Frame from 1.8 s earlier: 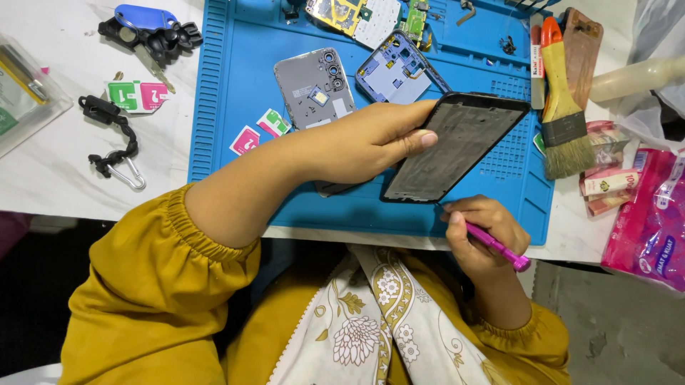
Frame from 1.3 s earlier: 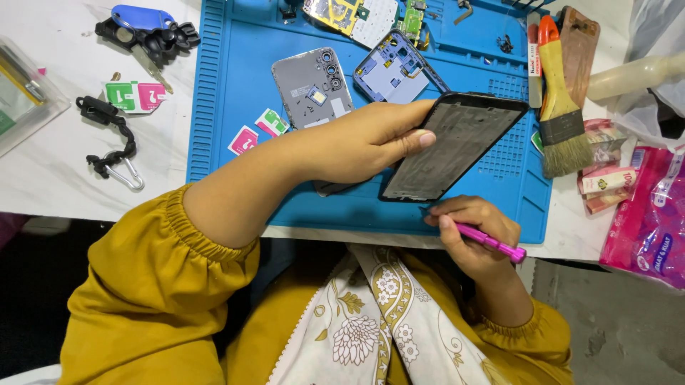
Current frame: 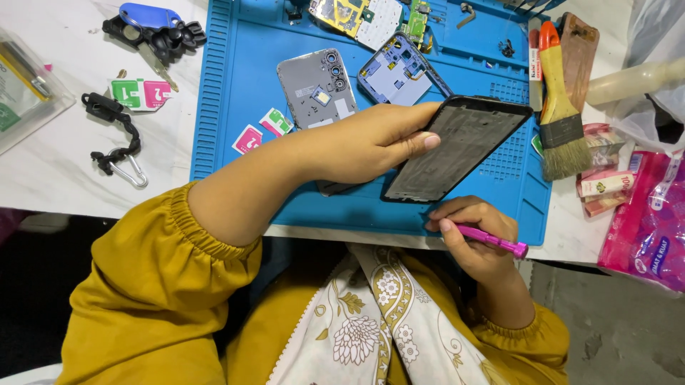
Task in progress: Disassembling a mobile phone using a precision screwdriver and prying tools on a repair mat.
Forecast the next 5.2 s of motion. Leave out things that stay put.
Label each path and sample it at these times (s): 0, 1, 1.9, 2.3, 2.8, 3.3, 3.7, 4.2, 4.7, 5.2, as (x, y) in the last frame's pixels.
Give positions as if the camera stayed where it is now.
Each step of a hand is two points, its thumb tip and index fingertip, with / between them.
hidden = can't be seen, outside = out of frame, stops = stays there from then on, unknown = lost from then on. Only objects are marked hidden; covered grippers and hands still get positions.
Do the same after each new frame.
black phone frame with grey inner plate: (456, 149) (445, 139) (441, 135) (442, 136) (441, 136) (440, 138) (439, 140) (444, 147) (431, 141) (428, 147)
magenta precision screwdriver: (486, 238) (427, 226) (431, 235) (416, 225) (472, 232) (443, 244) (493, 233) hidden outside outside
left hand: (433, 133)/(450, 134) (418, 117)/(439, 95) (413, 115)/(427, 89) (418, 116)/(435, 92) (415, 116)/(434, 94) (413, 117)/(431, 96) (413, 115)/(430, 91) (431, 116)/(434, 127) (423, 110)/(438, 95) (422, 113)/(435, 96)
right hand: (439, 218)/(447, 224) (430, 193)/(432, 204) (423, 204)/(422, 208) (425, 191)/(424, 202) (457, 211)/(469, 211) (436, 212)/(425, 213) (472, 205)/(468, 199) (644, 187)/(641, 124) (582, 56)/(602, 55) (630, 34)/(619, 29)

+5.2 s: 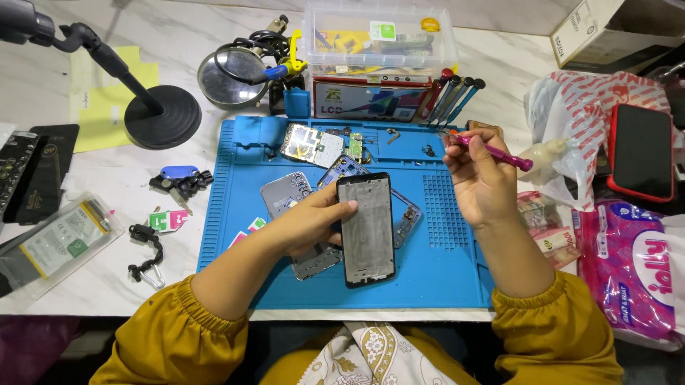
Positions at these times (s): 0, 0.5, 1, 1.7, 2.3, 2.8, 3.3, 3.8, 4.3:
magenta precision screwdriver: (492, 152) (495, 124) (481, 121) (470, 106) stops
teal precision screwdriver: (462, 104) (462, 104) (462, 104) (462, 104) (462, 104) (462, 104) (457, 118) stops
left hand: (355, 206)/(366, 193) (351, 212)/(362, 200) (351, 216)/(361, 199) (352, 217)/(362, 196) (356, 215)/(363, 206) stops
right hand: (474, 138)/(470, 136) (473, 128)/(475, 119) (467, 127)/(471, 122) (456, 121)/(467, 115) (478, 121)/(489, 89) (462, 111)/(470, 78) (463, 109)/(479, 106) (468, 104)/(478, 102) (472, 99)/(474, 96)

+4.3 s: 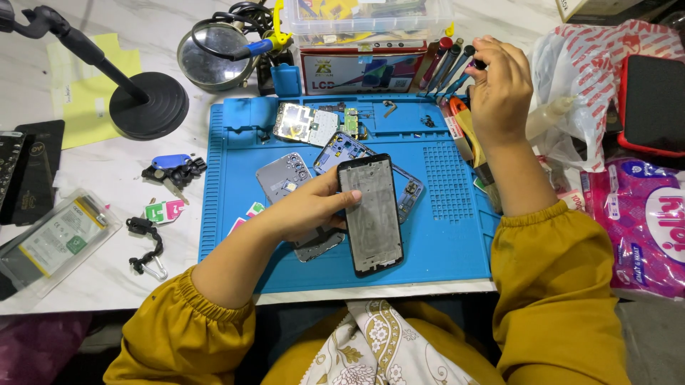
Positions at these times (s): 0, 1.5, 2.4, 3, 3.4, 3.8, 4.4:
black phone frame with grey inner plate: (370, 214) (373, 217) (383, 210) (381, 209) (383, 212) (382, 210) (383, 207)
teal precision screwdriver: (459, 81) (496, 87) (507, 159) (434, 205) (427, 205) (427, 204) (431, 197)
left hand: (358, 193)/(365, 183) (361, 198)/(368, 186) (366, 200)/(378, 182) (358, 185)/(377, 167) (360, 189)/(378, 169) (358, 187)/(373, 160) (356, 185)/(372, 157)
right hand: (473, 58)/(475, 54) (540, 47)/(536, 49) (503, 142)/(522, 112) (396, 183)/(409, 179) (388, 181)/(399, 181) (389, 177)/(400, 179) (395, 170)/(409, 174)

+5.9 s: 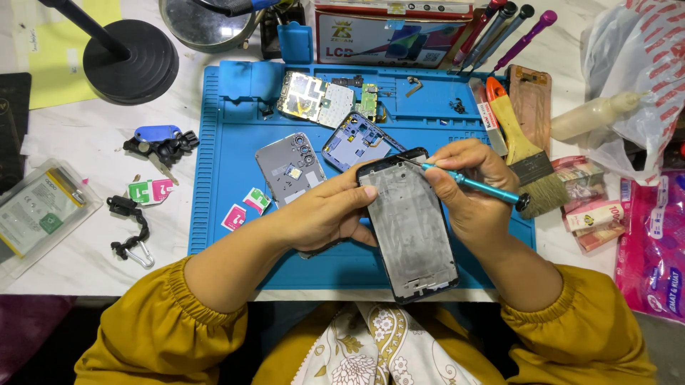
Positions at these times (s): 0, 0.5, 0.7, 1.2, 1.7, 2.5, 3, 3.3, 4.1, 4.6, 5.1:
black phone frame with grey inner plate: (408, 226) (408, 226) (408, 223) (406, 226) (405, 225) (404, 225) (406, 232) (405, 240) stops
teal precision screwdriver: (471, 184) (472, 194) (478, 193) (473, 192) (487, 186) (490, 185) (484, 192) (480, 197) (476, 188) (485, 184) (471, 196)
left hand: (374, 190)/(400, 161) (373, 187)/(401, 165) (371, 187)/(399, 164) (372, 191)/(399, 166) (371, 193)/(398, 166) (371, 194)/(397, 168) (373, 198)/(401, 173) (378, 201)/(406, 187) stops
right hand: (427, 167)/(443, 170) (431, 167)/(449, 171) (439, 165)/(456, 170) (426, 172)/(442, 176) (436, 168)/(454, 172) (438, 168)/(454, 173) (430, 174)/(449, 178) (427, 178)/(443, 185) (425, 175)/(441, 179) (432, 170)/(449, 177) (419, 179)/(438, 185)

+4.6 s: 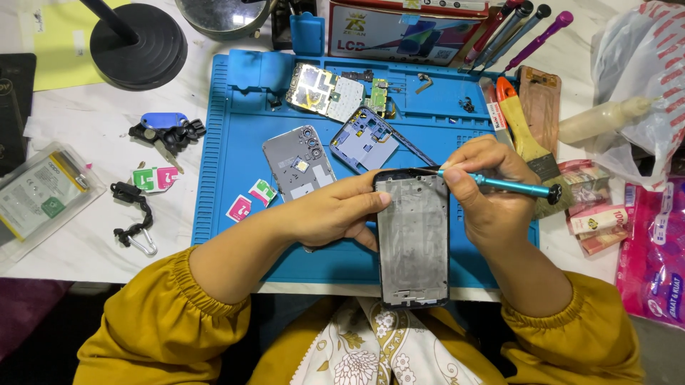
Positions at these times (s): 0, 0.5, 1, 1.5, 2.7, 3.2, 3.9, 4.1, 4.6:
black phone frame with grey inner plate: (412, 236) (412, 235) (412, 228) (413, 215) (415, 207) (413, 214) (413, 230) stops
teal precision screwdriver: (497, 183) (484, 194) (472, 203) (444, 224) (411, 262) (430, 250) (449, 231) (445, 228) (438, 231)
left hand: (388, 196)/(417, 183) (388, 195)/(417, 185) (382, 194)/(410, 183) (382, 189)/(406, 163) (385, 192)/(410, 171) (383, 190)/(405, 167) (383, 193)/(412, 179) stops
right hand: (444, 167)/(461, 175) (431, 175)/(449, 182) (418, 185)/(435, 188) (408, 199)/(415, 206) (394, 222)/(386, 231) (407, 220)/(400, 218) (417, 196)/(426, 206) (414, 196)/(419, 204) (408, 204)/(409, 211)

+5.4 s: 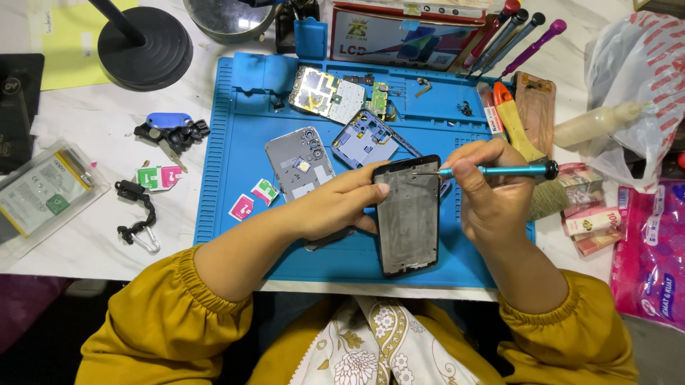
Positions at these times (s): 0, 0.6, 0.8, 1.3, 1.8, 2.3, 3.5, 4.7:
teal precision screwdriver: (495, 171) (469, 154) (469, 153) (484, 152) (684, 122) outside (496, 193) (495, 187)
left hand: (381, 190)/(405, 169) (390, 194)/(410, 165) (389, 193)/(409, 164) (390, 192)/(411, 174) (389, 186)/(404, 178) (389, 193)/(402, 169) (388, 184)/(406, 161) (378, 173)/(401, 153)
right hand: (458, 159)/(468, 167) (427, 152)/(432, 156) (427, 151)/(430, 153) (449, 141)/(457, 148) (653, 93)/(678, 103) outside (449, 167)/(465, 174) (450, 179)/(463, 190)

